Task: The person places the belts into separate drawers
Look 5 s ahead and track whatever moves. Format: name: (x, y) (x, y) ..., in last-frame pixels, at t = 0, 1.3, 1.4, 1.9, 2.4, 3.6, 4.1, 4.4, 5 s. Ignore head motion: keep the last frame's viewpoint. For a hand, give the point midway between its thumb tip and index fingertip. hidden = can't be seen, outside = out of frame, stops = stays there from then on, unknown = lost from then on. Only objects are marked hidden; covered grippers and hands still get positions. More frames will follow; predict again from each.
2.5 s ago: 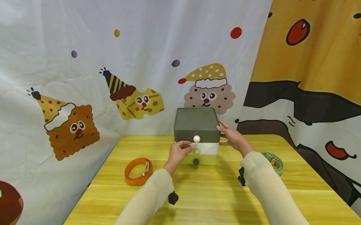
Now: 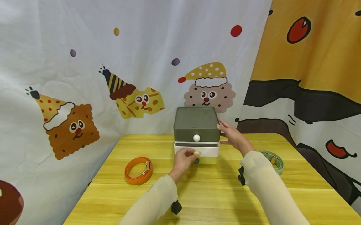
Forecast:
white drawer with yellow knob: (197, 150) (197, 155) (197, 155) (197, 157) (198, 159) stops
left hand: (198, 155) (198, 164) (198, 165) (198, 168) (198, 170) (199, 174) (198, 175) (193, 174) (174, 167)

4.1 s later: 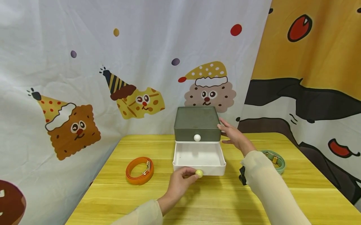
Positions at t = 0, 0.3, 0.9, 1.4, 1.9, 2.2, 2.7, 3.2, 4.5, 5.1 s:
left hand: (199, 175) (193, 174) (175, 166) (160, 161) (143, 159) (136, 161) (129, 167) (129, 172) (133, 178) (134, 179)

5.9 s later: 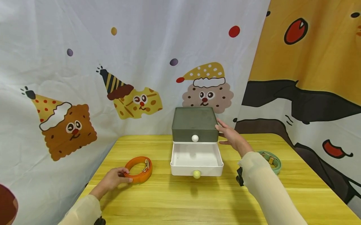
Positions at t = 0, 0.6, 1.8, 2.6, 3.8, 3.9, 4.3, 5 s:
coiled orange belt: (138, 169) (139, 164) (149, 152) (164, 151) (183, 156) (185, 156) (188, 156) (193, 156)
left hand: (131, 179) (132, 174) (139, 160) (153, 158) (173, 161) (174, 161) (179, 161) (185, 160)

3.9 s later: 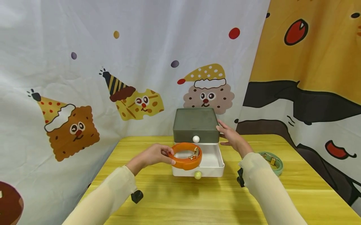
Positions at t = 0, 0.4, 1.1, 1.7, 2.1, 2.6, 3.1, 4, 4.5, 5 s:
coiled orange belt: (186, 156) (189, 156) (193, 157) (196, 156) (198, 156) (201, 155) stops
left hand: (175, 161) (180, 161) (186, 161) (191, 159) (193, 161) (191, 157) (189, 153) (187, 159) (192, 169) (196, 178)

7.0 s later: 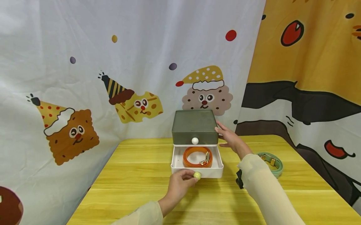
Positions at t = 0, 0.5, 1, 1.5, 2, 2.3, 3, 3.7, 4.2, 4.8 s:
white drawer with yellow knob: (197, 162) (197, 160) (197, 158) (196, 156) (196, 154) (196, 153) (195, 152) stops
left hand: (198, 178) (198, 173) (198, 170) (197, 165) (197, 161) (197, 159) (197, 156) (196, 154) (196, 154) (188, 145)

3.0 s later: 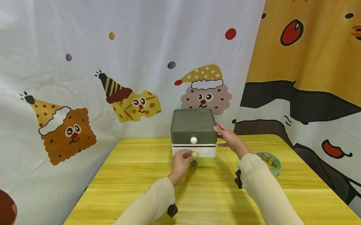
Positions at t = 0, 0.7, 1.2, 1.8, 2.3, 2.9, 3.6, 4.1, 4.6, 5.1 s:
left hand: (195, 156) (195, 154) (195, 154) (186, 145) (178, 133) (174, 120) (176, 120) (177, 122) stops

